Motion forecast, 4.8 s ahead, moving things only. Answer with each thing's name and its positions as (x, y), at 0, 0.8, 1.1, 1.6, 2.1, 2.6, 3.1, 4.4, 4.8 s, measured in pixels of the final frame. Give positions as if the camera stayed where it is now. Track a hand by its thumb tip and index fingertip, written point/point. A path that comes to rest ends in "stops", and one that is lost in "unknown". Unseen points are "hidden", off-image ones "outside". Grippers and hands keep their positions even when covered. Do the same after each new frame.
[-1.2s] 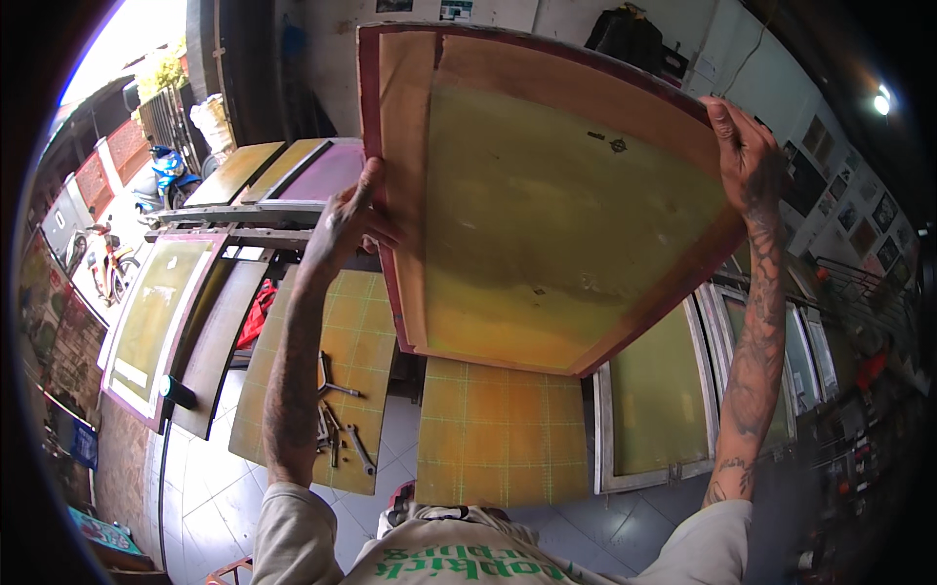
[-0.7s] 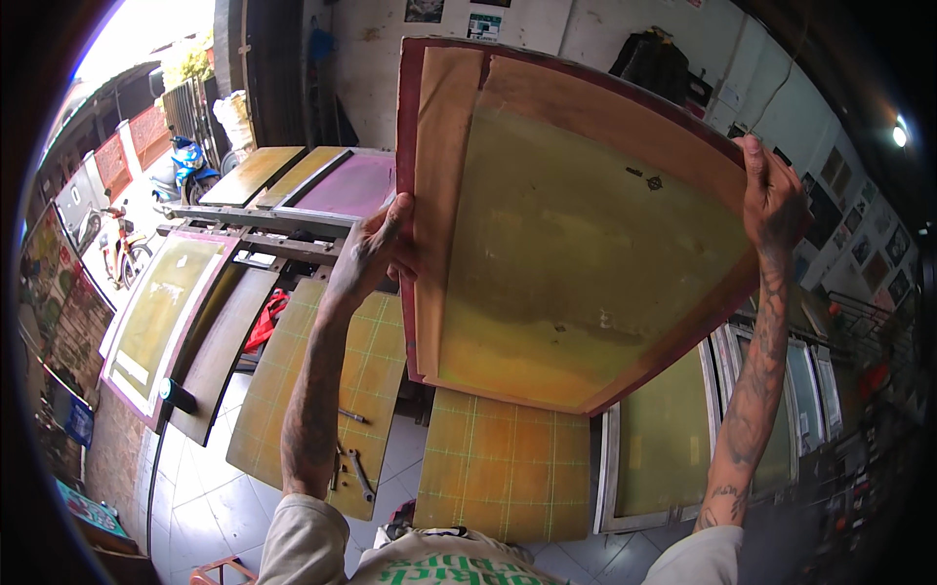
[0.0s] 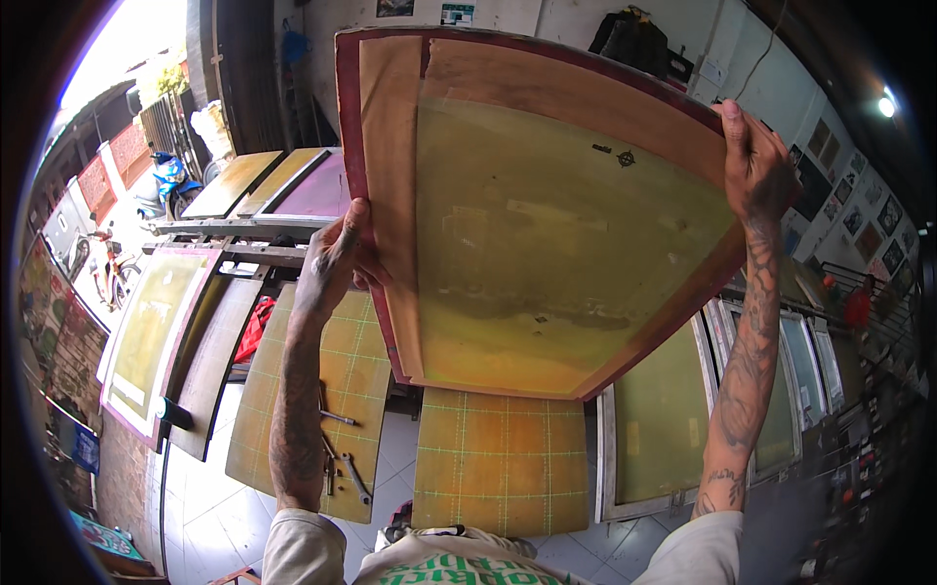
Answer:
left hand: (359, 201)/(376, 243) (366, 203)/(342, 187) (381, 109)/(350, 73) (399, 77)/(370, 39) (398, 72)/(369, 34) (408, 80)/(382, 35) (407, 68)/(390, 33) (400, 69)/(358, 34) (400, 64)/(358, 26)
right hand: (729, 107)/(720, 110) (734, 105)/(722, 108) (738, 107)/(726, 108) (738, 111)/(727, 111) (737, 115)/(731, 114) (736, 114)/(732, 115) (740, 119)/(735, 116) (748, 119)/(743, 115) (748, 120)/(743, 113)

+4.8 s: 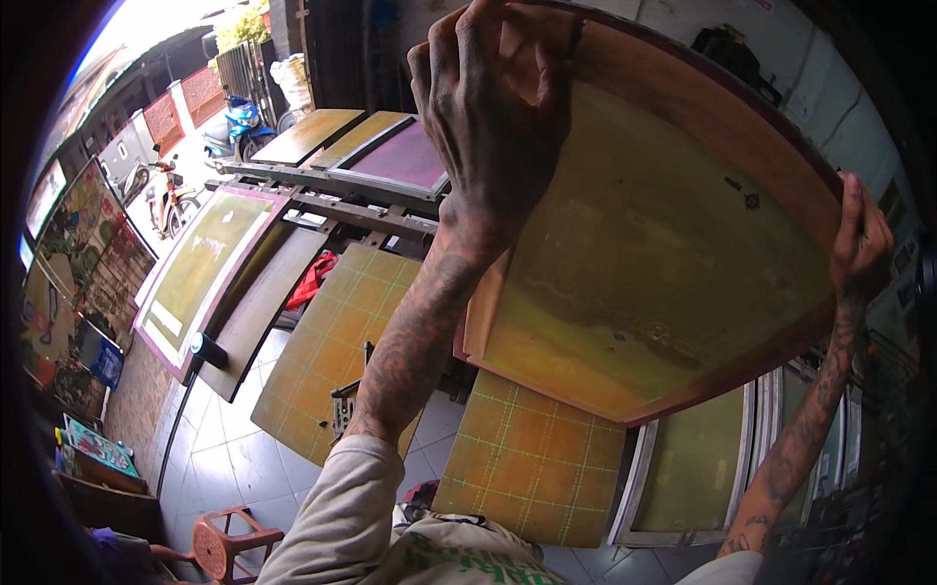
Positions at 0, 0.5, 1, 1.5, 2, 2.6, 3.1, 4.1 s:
left hand: (549, 38)/outside (567, 32)/outside (457, 5)/outside outside/(522, 11) (497, 15)/(515, 39) (541, 87)/(482, 40) (552, 62)/(492, 30) (442, 25)/(474, 24)

